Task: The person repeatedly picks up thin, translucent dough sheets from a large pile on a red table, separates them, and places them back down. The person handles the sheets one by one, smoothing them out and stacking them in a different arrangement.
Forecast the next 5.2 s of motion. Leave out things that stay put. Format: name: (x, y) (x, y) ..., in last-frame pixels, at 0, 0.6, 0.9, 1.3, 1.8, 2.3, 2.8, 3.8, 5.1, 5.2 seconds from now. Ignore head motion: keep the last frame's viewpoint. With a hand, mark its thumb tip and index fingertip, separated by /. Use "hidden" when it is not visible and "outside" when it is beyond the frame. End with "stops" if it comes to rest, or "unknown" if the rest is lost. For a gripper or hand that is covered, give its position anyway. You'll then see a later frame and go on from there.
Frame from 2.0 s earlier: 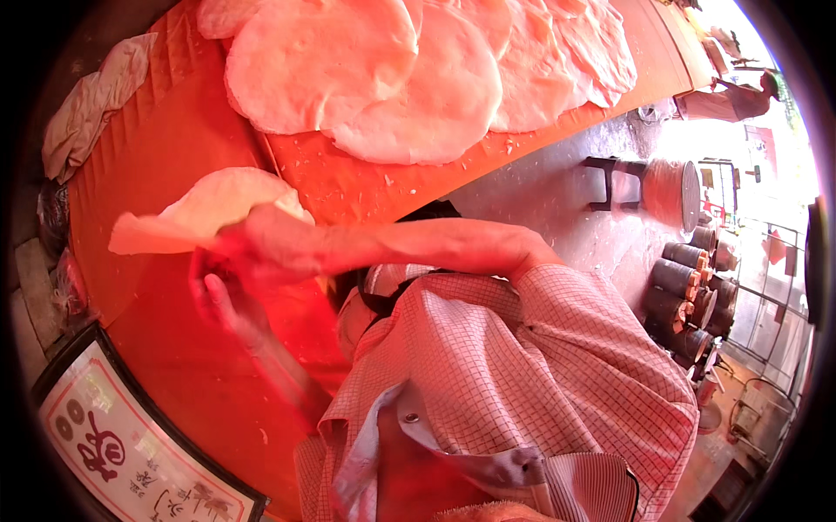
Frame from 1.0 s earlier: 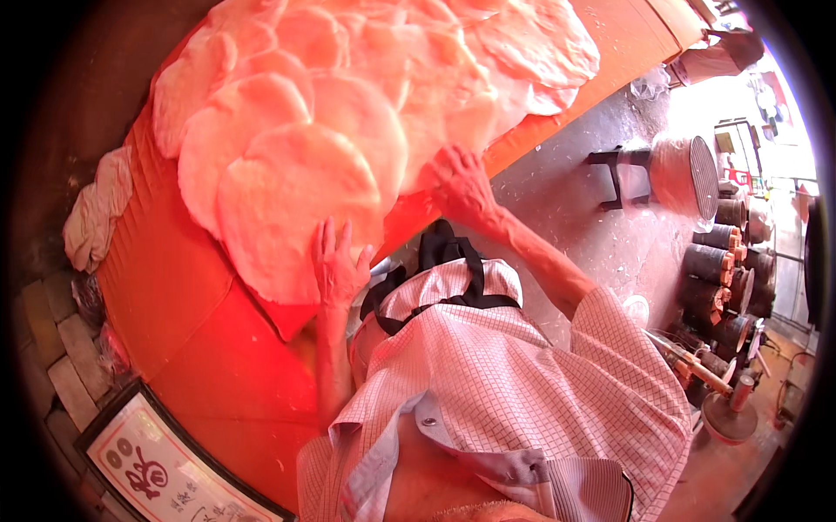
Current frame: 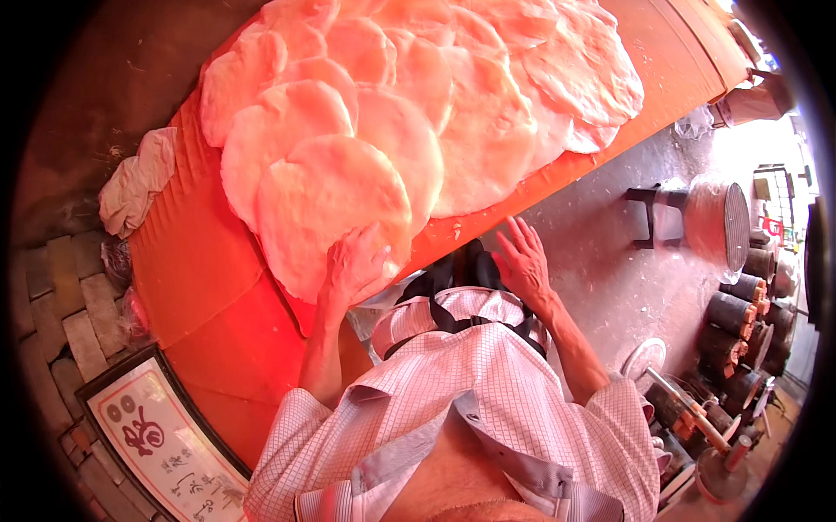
pale oval dough sheet: (359, 50) (359, 50) (359, 50) (359, 50) (359, 50) (351, 47) (294, 67) (608, 29) stops
smooth pale dough sheet: (421, 76) (421, 76) (421, 76) (421, 76) (421, 76) (421, 76) (421, 76) (421, 76) outside outside
left hand: (384, 248)/(374, 224) (401, 219)/(397, 197) (414, 208)/(410, 187) (467, 206)/(460, 185) (425, 138)/(409, 124) (381, 60)/(363, 43) (295, 52)/(293, 43) (631, 91)/(631, 70) outside outside
right hand: (498, 256)/(502, 234) (532, 287)/(539, 278) (558, 245)/(565, 235) (617, 137)/(626, 133) (625, 110)/(634, 115) (625, 115)/(637, 120) unknown

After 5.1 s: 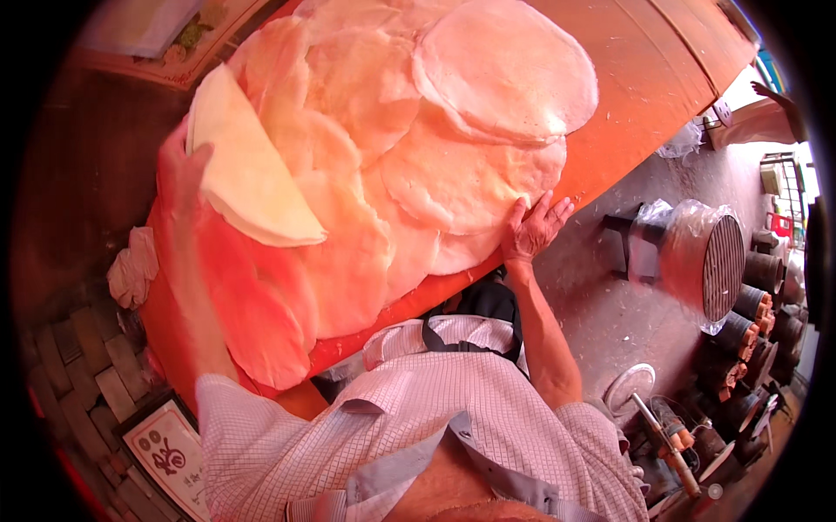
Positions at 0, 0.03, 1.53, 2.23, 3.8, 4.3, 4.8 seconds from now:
smooth pale dough sheet: (248, 163) (251, 148) (511, 83) stops
large round dough sheet: (333, 228) (333, 228) (333, 228) (335, 259) (285, 80) (471, 134) (504, 140)
left hand: (207, 144)/(210, 114) (204, 122)/(210, 92) (361, 200)/(328, 180) (366, 207)/(350, 196) outside (397, 168)/(393, 156) (441, 187)/(434, 176)
right hand: (523, 201)/(552, 192) (521, 201)/(550, 192) (526, 196)/(557, 188) (526, 196)/(556, 188) (522, 196)/(552, 188) (522, 203)/(548, 188) (553, 230)/(559, 218)

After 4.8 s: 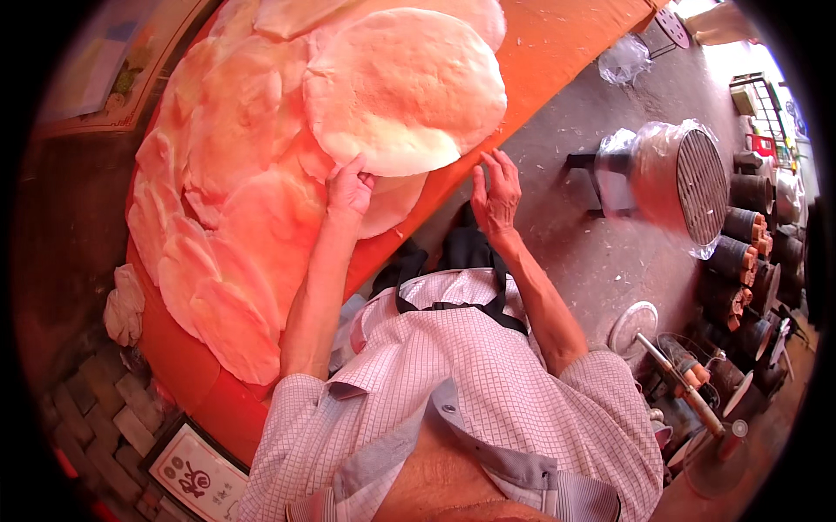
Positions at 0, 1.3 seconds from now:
large round dough sheet: (405, 91) (424, 91)
left hand: (361, 153)/(355, 145) (401, 240)/(420, 217)
right hand: (481, 169)/(485, 155) (484, 362)/(453, 354)

